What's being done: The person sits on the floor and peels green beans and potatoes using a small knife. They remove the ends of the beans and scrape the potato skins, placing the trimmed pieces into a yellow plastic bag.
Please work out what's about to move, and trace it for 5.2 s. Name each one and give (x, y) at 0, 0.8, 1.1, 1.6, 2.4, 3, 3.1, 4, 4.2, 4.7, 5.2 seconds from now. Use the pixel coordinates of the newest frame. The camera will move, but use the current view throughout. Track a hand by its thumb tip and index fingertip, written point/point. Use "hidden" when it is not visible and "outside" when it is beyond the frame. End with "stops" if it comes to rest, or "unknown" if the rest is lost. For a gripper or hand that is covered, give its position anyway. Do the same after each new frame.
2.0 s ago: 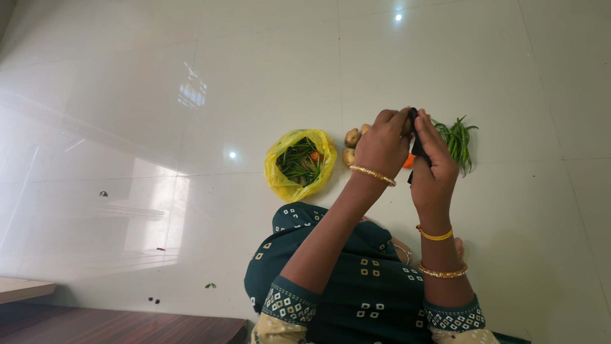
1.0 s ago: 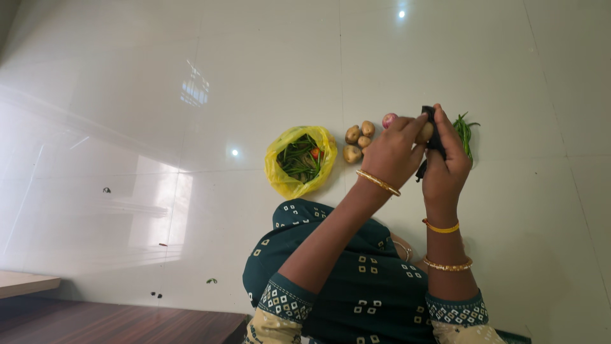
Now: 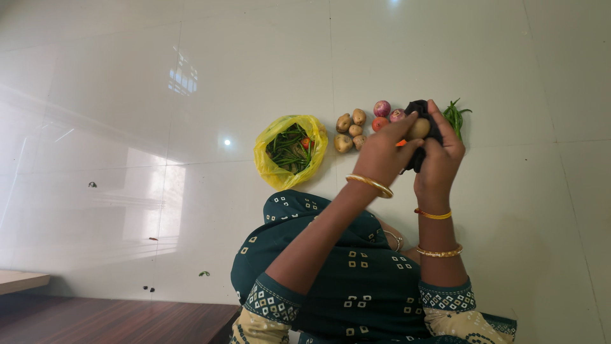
small brown potato: (419, 128) (400, 109) (399, 118) (393, 111) (401, 130) (397, 134) (393, 128) (385, 124) (398, 126) (387, 122) (388, 125)
black cloth: (426, 137) (412, 128) (411, 133) (404, 131) (413, 137) (408, 138) (404, 137) (398, 137) (408, 138) (399, 134) (399, 136)
left hand: (420, 144)/(414, 113) (404, 120)/(393, 98) (404, 129)/(393, 111) (402, 123)/(388, 101) (407, 148)/(398, 108) (384, 148)/(397, 112) (383, 143)/(391, 108) (387, 137)/(387, 106) (394, 141)/(399, 109) (385, 135)/(390, 108) (389, 137)/(386, 114)
right hand: (425, 139)/(428, 104) (413, 138)/(419, 101) (410, 137)/(417, 102) (406, 143)/(412, 104) (412, 143)/(411, 108) (408, 142)/(404, 111) (407, 141)/(401, 111) (404, 144)/(395, 115) (408, 142)/(406, 111) (400, 143)/(401, 108) (402, 141)/(402, 108)

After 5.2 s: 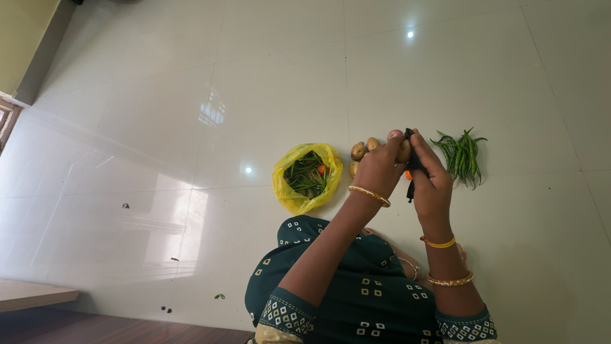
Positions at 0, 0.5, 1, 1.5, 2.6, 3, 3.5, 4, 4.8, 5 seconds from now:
small brown potato: (403, 150) (407, 145) (410, 147) (416, 145) (420, 148) (410, 149) (394, 146) (394, 137) (399, 144) (396, 145)
black cloth: (413, 161) (418, 160) (422, 161) (426, 162) (427, 170) (420, 163) (410, 161) stops
left hand: (404, 162)/(401, 140) (408, 159)/(406, 130) (409, 159)/(409, 131) (416, 159)/(413, 133) (418, 164)/(419, 137) (415, 155)/(411, 132) (405, 157)/(390, 136) (398, 149)/(391, 121) (405, 155)/(391, 135) (400, 158)/(391, 138)

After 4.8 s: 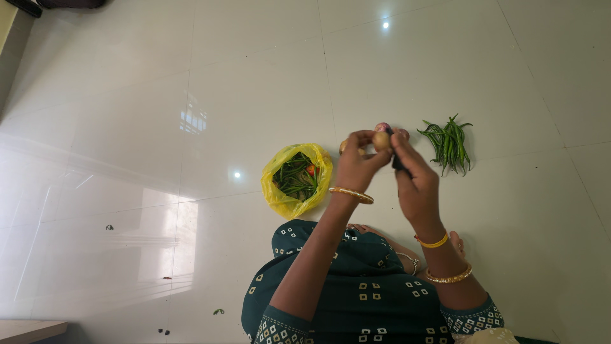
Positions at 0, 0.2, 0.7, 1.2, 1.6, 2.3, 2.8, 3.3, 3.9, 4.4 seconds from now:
small brown potato: (382, 141) (379, 143) (369, 143) (395, 152) (376, 146) (380, 147) (377, 144) (376, 141) (382, 147) (386, 150)
black cloth: (396, 160) (393, 160) (388, 162) (410, 159) (388, 163) (394, 165) (393, 163) (394, 161) (399, 167) (402, 169)
left hand: (389, 152)/(373, 133) (385, 156)/(374, 136) (375, 144)/(364, 132) (396, 161)/(391, 140) (382, 152)/(371, 141) (387, 152)/(381, 138) (382, 155)/(375, 136) (383, 153)/(371, 136) (391, 160)/(379, 141) (394, 164)/(383, 144)
right hand: (401, 167)/(395, 135) (399, 168)/(388, 137) (388, 172)/(387, 136) (404, 164)/(405, 129) (392, 173)/(385, 134) (396, 175)/(391, 131) (397, 174)/(388, 135) (397, 173)/(391, 135) (403, 169)/(391, 139) (406, 170)/(392, 143)

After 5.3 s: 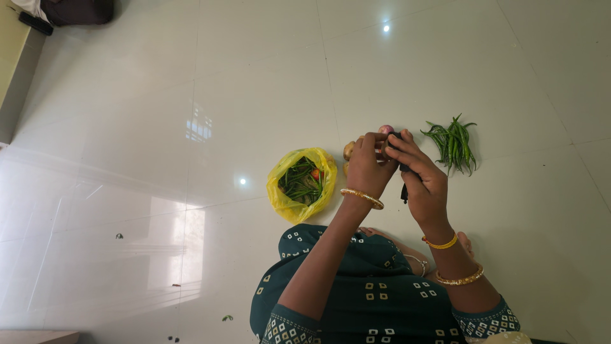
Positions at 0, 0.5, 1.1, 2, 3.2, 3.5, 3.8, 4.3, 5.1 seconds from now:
black cloth: (404, 164) (406, 166) (407, 165) (423, 162) (409, 158) (402, 164) (412, 157) (405, 159) (411, 158)
right hand: (406, 170)/(389, 151) (409, 169)/(389, 151) (412, 167)/(393, 147) (425, 165)/(410, 140) (408, 166)/(404, 133) (406, 167)/(393, 140) (410, 163)/(401, 133) (404, 165)/(393, 134) (414, 167)/(408, 128)

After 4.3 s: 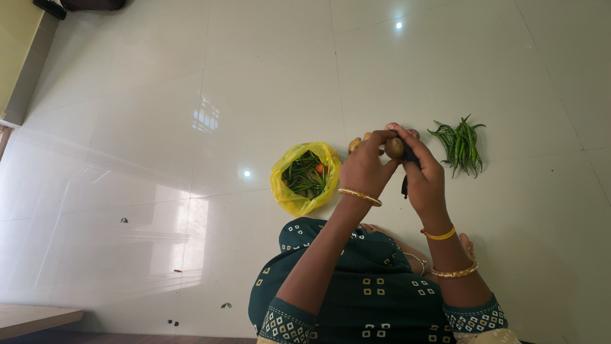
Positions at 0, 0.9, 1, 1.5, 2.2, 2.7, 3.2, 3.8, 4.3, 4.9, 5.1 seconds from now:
small brown potato: (394, 147) (394, 147) (407, 151) (403, 149) (404, 148) (408, 156) (406, 156) (405, 152) (408, 146) (403, 143) (402, 143)
black cloth: (410, 155) (415, 153) (423, 154) (424, 152) (424, 152) (422, 158) (420, 160) (421, 152) (424, 154) (418, 154) (419, 154)
left hand: (400, 158)/(391, 135) (403, 160)/(395, 134) (413, 164)/(406, 135) (410, 161)/(403, 133) (411, 160)/(400, 134) (412, 168)/(404, 146) (412, 169)/(400, 148) (410, 165)/(401, 139) (413, 160)/(400, 136) (409, 155)/(395, 133) (409, 156)/(395, 133)
right hand: (407, 161)/(399, 129) (417, 164)/(414, 123) (422, 162)/(427, 119) (423, 159)/(437, 117) (423, 161)/(424, 123) (422, 164)/(410, 138) (420, 165)/(406, 142) (419, 160)/(413, 130) (421, 163)/(415, 128) stops

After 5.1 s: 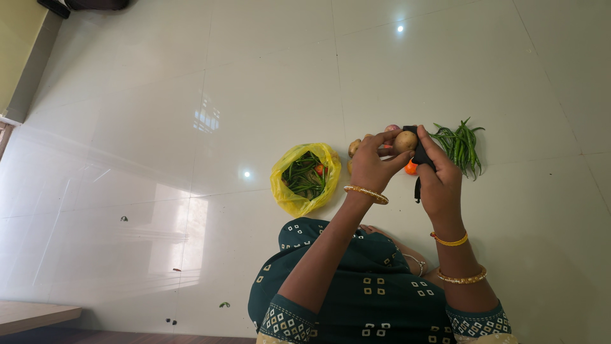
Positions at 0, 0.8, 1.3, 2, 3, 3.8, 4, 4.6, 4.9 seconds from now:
left hand: (412, 156)/(398, 132) (411, 151)/(398, 127) (415, 157)/(405, 132) (419, 161)/(410, 133) (411, 156)/(398, 129) (415, 158)/(408, 131) (410, 153)/(403, 129) (410, 151)/(398, 115) (402, 151)/(408, 121)
right hand: (424, 165)/(421, 128) (423, 166)/(421, 128) (426, 164)/(424, 126) (426, 165)/(426, 125) (420, 164)/(423, 127) (421, 166)/(427, 127) (419, 167)/(426, 129) (417, 168)/(423, 126) (427, 165)/(433, 122)

